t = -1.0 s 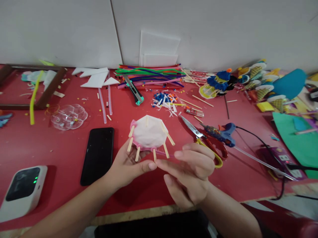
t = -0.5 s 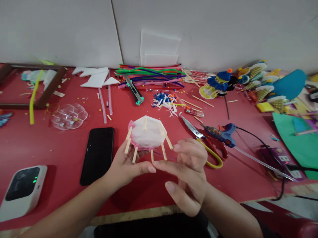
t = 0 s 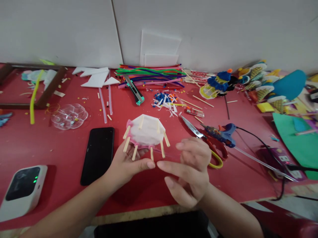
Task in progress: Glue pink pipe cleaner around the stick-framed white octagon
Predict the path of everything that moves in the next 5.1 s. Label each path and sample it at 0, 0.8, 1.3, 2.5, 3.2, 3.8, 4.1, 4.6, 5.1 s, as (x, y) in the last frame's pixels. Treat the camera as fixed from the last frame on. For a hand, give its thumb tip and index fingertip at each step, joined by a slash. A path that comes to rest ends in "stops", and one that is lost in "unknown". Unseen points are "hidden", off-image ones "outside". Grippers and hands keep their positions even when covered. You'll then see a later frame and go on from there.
white octagon with wooden sticks and pink pipe cleaner trim: (146, 132) (148, 131) (149, 133) (152, 137) (153, 136) stops
left hand: (158, 165)/(148, 140) (150, 152)/(149, 135) (152, 152)/(153, 136) (154, 156)/(157, 141) (155, 155)/(153, 138) (155, 151)/(151, 142) (156, 152)/(151, 141) (155, 151)/(150, 140) (154, 150)/(151, 141)
right hand: (171, 173)/(161, 165) (165, 148)/(164, 149) (166, 149)/(164, 151) (163, 152)/(161, 140) (164, 149)/(163, 137) (164, 149)/(163, 138) stops

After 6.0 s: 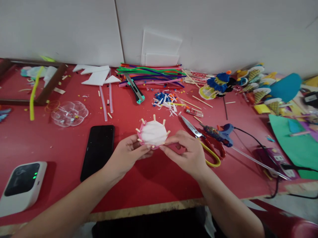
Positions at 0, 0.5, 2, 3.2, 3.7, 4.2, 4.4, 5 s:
left hand: (155, 147)/(151, 142) (153, 146)/(150, 141) (154, 160)/(153, 138) (153, 151)/(154, 134) (151, 150)/(156, 136) (151, 146)/(155, 135) (153, 146)/(155, 136) (158, 159)/(154, 141)
right hand: (162, 146)/(163, 147) (162, 146)/(161, 144) (168, 149)/(162, 147) (163, 147)/(158, 146) (165, 144)/(159, 145) (166, 143)/(158, 144) (167, 144)/(158, 144) (164, 144)/(166, 148)

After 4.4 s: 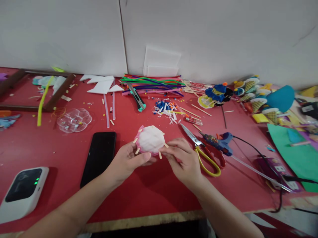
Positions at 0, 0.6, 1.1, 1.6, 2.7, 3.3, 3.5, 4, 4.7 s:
left hand: (153, 154)/(155, 144) (158, 166)/(155, 149) (157, 164)/(157, 149) (154, 158)/(155, 146) (156, 163)/(153, 147) (155, 169)/(153, 149) (155, 168)/(152, 147) (157, 167)/(150, 138) (153, 162)/(153, 144)
right hand: (167, 151)/(158, 151) (164, 152)/(166, 156) (162, 156)/(170, 164) (161, 157)/(168, 161) (162, 151)/(159, 154) (159, 155)/(158, 156) (159, 156)/(158, 156) (159, 158)/(162, 159) (162, 153)/(163, 157)

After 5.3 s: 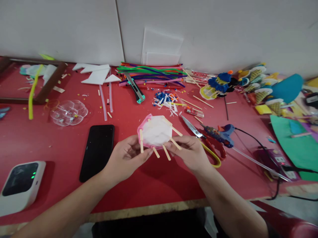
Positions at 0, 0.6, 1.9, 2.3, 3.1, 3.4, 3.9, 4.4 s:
white octagon with wooden sticks and pink pipe cleaner trim: (156, 132) (156, 132) (152, 130) (149, 129) (152, 132) (152, 133) (153, 134) (149, 132)
left hand: (153, 151)/(153, 143) (154, 150)/(154, 143) (156, 148)/(150, 137) (154, 144)/(150, 137) (155, 147)/(151, 140) (155, 149)/(150, 138) (156, 150)/(152, 142) (154, 147)/(150, 137)
right hand: (163, 144)/(162, 149) (163, 145)/(163, 148) (160, 142)/(157, 146) (159, 143)/(158, 144) (160, 144)/(158, 142) (160, 146)/(158, 148) (159, 148)/(158, 149) (160, 146)/(160, 146)

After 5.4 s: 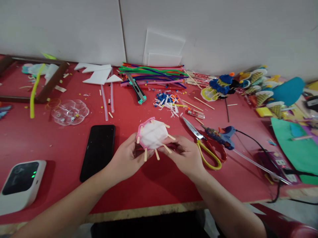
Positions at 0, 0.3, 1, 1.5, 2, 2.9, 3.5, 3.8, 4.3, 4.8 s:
white octagon with wooden sticks and pink pipe cleaner trim: (153, 134) (154, 134) (160, 131) (161, 135) (160, 134) (160, 133) (160, 131) (161, 131) (161, 133) (153, 127)
left hand: (157, 152)/(152, 138) (157, 153)/(152, 140) (153, 159)/(152, 136) (155, 166)/(150, 140) (151, 166)/(150, 137) (146, 143)/(148, 131) (148, 144)/(146, 125) (151, 155)/(143, 131) (150, 155)/(143, 131) (143, 146)/(136, 127)
right hand: (161, 149)/(162, 144) (161, 149)/(162, 145) (165, 147)/(166, 144) (166, 151)/(162, 150) (165, 149)/(164, 148) (164, 151)/(163, 148) (164, 149)/(162, 146) (164, 148)/(163, 144) (166, 151)/(163, 151) (166, 153)/(167, 141)

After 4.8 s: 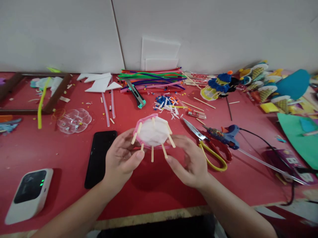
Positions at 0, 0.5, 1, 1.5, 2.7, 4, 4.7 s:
white octagon with wooden sticks and pink pipe cleaner trim: (153, 132) (159, 139) (157, 137) (156, 138) (146, 132) (145, 128) (144, 129)
left hand: (144, 151)/(136, 132) (154, 164)/(143, 138) (150, 163)/(138, 137) (151, 163)/(137, 137) (141, 142)/(132, 129) (147, 147)/(141, 132) (148, 144)/(138, 129)
right hand: (168, 156)/(167, 144) (191, 144)/(199, 124) (157, 142)/(180, 103) (158, 140)/(211, 98) unknown

